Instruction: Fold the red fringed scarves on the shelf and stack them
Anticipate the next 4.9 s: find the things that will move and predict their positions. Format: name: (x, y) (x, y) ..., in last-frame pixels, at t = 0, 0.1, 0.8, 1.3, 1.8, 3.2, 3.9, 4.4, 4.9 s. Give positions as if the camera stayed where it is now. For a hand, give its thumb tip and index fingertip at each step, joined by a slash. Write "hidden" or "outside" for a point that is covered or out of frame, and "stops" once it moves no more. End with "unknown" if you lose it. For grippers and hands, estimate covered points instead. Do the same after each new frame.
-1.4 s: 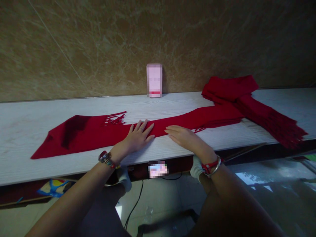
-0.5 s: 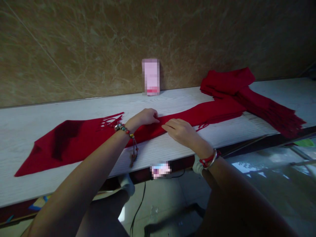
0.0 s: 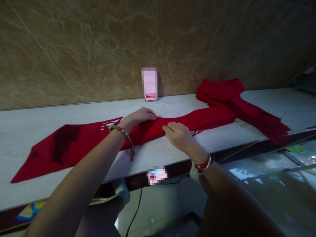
red fringed scarf: (153, 128) (154, 125) (172, 99) (188, 115) (171, 122) (137, 130) (140, 128) stops
left hand: (154, 120)/(156, 119) (155, 116)/(157, 116) (177, 84)/(182, 82) (216, 122)/(216, 109) (169, 126)/(182, 121) (143, 137)/(146, 124) (143, 139)/(143, 124) (135, 133)/(139, 120) (138, 138)/(142, 120)
right hand: (165, 128)/(163, 131) (166, 125)/(162, 127) (194, 92)/(186, 95) (239, 114)/(231, 112) (210, 124)/(203, 121) (188, 125)/(176, 122) (185, 123)/(176, 119) (173, 125)/(164, 122) (173, 123)/(164, 121)

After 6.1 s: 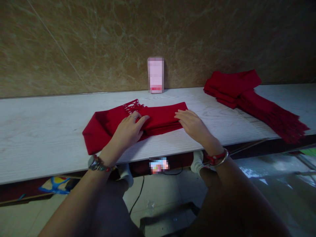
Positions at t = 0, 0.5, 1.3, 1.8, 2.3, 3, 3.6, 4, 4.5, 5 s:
left hand: (140, 128)/(147, 117) (134, 126)/(151, 117) (159, 120)/(158, 112) (156, 121)/(155, 112) (155, 123)/(154, 112) (156, 125)/(153, 111) (156, 125)/(152, 111) (155, 125)/(152, 111) (156, 124)/(152, 111) (161, 125)/(157, 110)
right hand: (180, 120)/(170, 118) (182, 120)/(171, 116) (164, 114)/(161, 108) (190, 107)/(185, 100) (170, 117)/(163, 110) (166, 120)/(157, 114) (186, 117)/(181, 108) (165, 121)/(159, 113) (188, 115)/(184, 108) (169, 119)/(165, 111)

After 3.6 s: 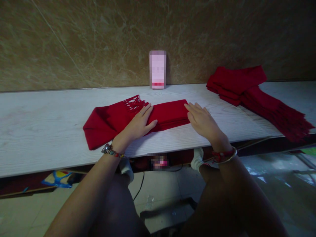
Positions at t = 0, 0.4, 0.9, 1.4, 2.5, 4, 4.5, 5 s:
red fringed scarf: (144, 117) (146, 117) (145, 116) (149, 117) (169, 115) (170, 115) (168, 116) (173, 115)
right hand: (188, 113)/(183, 105) (166, 117)/(160, 109) (190, 112)/(186, 104) (170, 115)/(166, 107) (176, 117)/(172, 108) (176, 118)/(172, 110) (189, 115)/(184, 108) (192, 114)/(186, 107)

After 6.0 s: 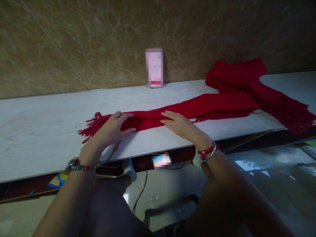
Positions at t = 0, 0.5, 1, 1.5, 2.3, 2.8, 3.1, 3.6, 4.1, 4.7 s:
left hand: (135, 127)/(133, 116) (130, 124)/(138, 116) (104, 122)/(109, 112) (89, 129)/(98, 121) (71, 117)/(70, 103) (121, 120)/(129, 112) (122, 121)/(126, 117) (94, 129)/(98, 126) (86, 134)/(91, 128) (132, 135)/(136, 126)
right hand: (166, 124)/(159, 122) (166, 122)/(159, 122) (167, 122)/(159, 122) (168, 123)/(160, 121) (168, 123)/(159, 121) (168, 121)/(156, 116) (167, 120)/(159, 116) (170, 122)/(159, 121) (170, 123)/(160, 120) (170, 124)/(158, 124)

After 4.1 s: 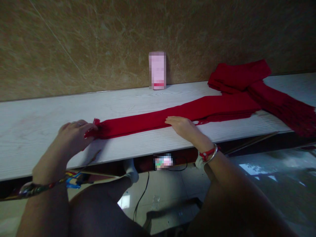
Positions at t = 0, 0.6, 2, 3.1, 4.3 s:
left hand: (91, 134)/(95, 129) (135, 135)/(139, 127) (105, 128)/(107, 125) (75, 134)/(84, 130) (74, 134)/(79, 131)
right hand: (173, 124)/(163, 121) (173, 126)/(160, 125) (149, 128)/(144, 121) stops

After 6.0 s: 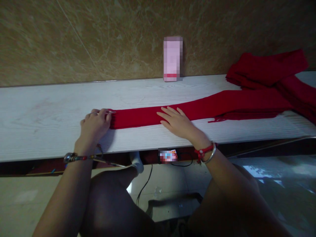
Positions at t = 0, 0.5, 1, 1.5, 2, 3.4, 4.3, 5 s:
red fringed scarf: (190, 110) (190, 110) (190, 111) (190, 111) (187, 111) (187, 109) (182, 112) (182, 112)
left hand: (110, 113)/(108, 114) (122, 116)/(122, 110) (108, 112)/(104, 105) (96, 114)/(90, 115) (117, 114)/(117, 111) (151, 122)/(151, 112) (142, 119)/(135, 110) (143, 122)/(137, 111)
right hand: (161, 121)/(156, 113) (161, 121)/(156, 113) (161, 121)/(156, 113) (161, 121)/(156, 113) (149, 123)/(145, 112) (177, 124)/(170, 115) (196, 114)/(192, 106) (189, 115)/(185, 107)

